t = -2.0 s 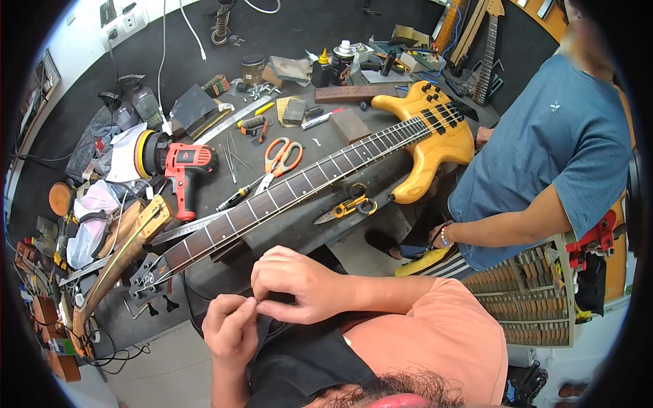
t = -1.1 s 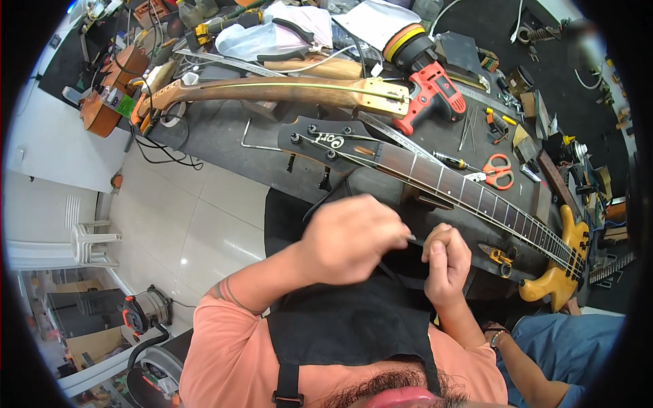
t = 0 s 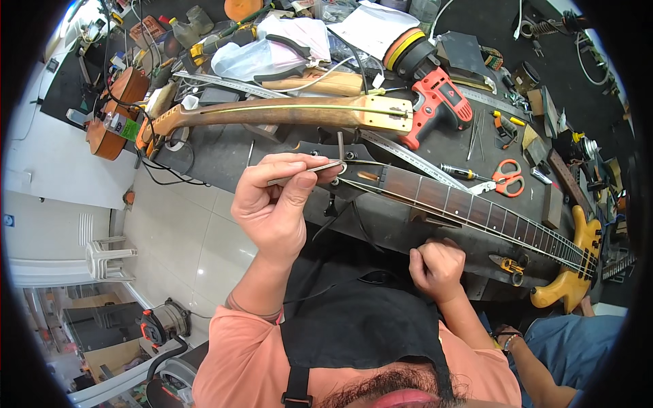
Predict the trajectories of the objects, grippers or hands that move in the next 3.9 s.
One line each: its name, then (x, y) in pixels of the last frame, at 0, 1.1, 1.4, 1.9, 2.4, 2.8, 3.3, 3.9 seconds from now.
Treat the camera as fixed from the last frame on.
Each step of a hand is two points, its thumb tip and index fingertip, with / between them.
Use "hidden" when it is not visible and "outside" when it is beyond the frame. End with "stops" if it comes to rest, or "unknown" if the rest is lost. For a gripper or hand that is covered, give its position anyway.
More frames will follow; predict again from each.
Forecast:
silver L-shaped hex key: (318, 168) (330, 177) (332, 182) (399, 230) (406, 244) (411, 254) (412, 259) (419, 252)
left hand: (306, 174)/(297, 164) (313, 184)/(303, 172) (314, 187)/(304, 176) (381, 227)/(378, 215) (392, 240)/(389, 228) (405, 263)/(404, 249) (414, 271)/(415, 257) (405, 254)/(410, 246)

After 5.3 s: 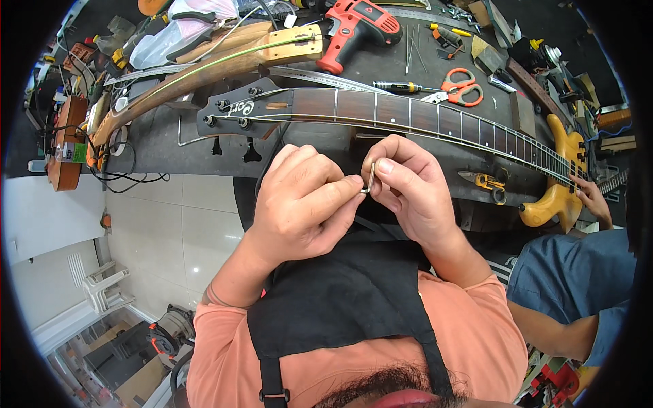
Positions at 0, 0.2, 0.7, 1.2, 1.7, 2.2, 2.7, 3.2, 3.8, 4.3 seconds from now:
silver L-shaped hex key: (366, 190) (366, 192) (344, 180) (254, 85) (279, 72) (277, 84) (276, 94) (275, 65) (269, 63) (264, 62)
left hand: (352, 193)/(359, 182) (350, 196)/(359, 184) (323, 171)/(315, 147) (256, 94)/(257, 84) (269, 83)/(267, 72) (265, 95)/(266, 85) (262, 102)/(263, 92) (270, 84)/(268, 76) (258, 80)/(257, 64) (267, 73)/(267, 60)
right hand: (380, 160)/(365, 161) (380, 164)/(365, 163) (381, 184)/(381, 175) (366, 172)/(364, 167) (370, 170)/(367, 165) (369, 171)/(364, 166) (368, 171)/(363, 166) (368, 169)/(365, 165) (365, 168)/(360, 162) (359, 175)/(353, 167)

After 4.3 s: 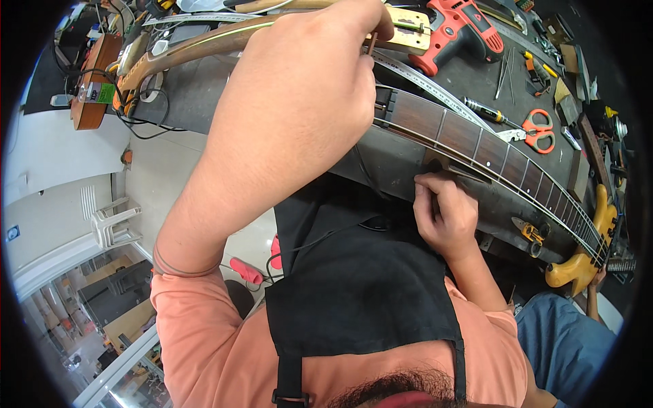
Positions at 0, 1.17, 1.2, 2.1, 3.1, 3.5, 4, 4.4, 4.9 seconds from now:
left hand: (375, 60)/(376, 43) (375, 53)/(375, 47) (378, 51)/(376, 47) (385, 58)/(364, 79) (365, 75)/(348, 80) (386, 84)/(360, 84) (343, 79)/(339, 64) (329, 108)/(333, 94) (336, 135)/(338, 109)
right hand: (420, 189)/(419, 182) (406, 131)/(422, 96) (407, 131)/(423, 97) (403, 134)/(420, 96) (405, 136)/(420, 96) (413, 136)/(426, 100) (412, 118)/(412, 104) (413, 120)/(410, 105) (413, 125)/(408, 99)

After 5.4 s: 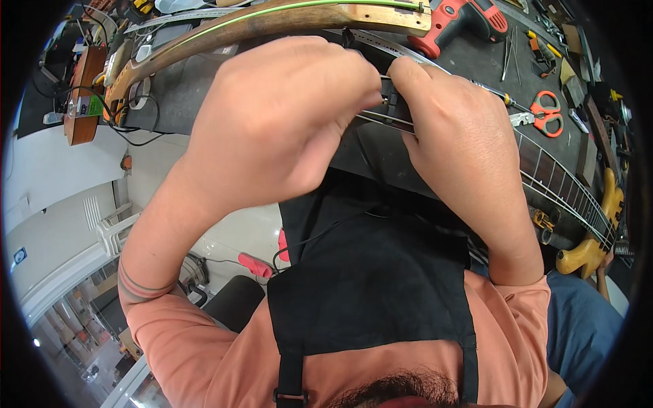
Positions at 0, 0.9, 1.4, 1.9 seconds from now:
silver L-shaped hex key: (385, 101) (368, 77) hidden hidden
left hand: (348, 102)/(362, 91) (346, 108)/(358, 87) (336, 118)/(358, 103) (352, 101)/(365, 82)

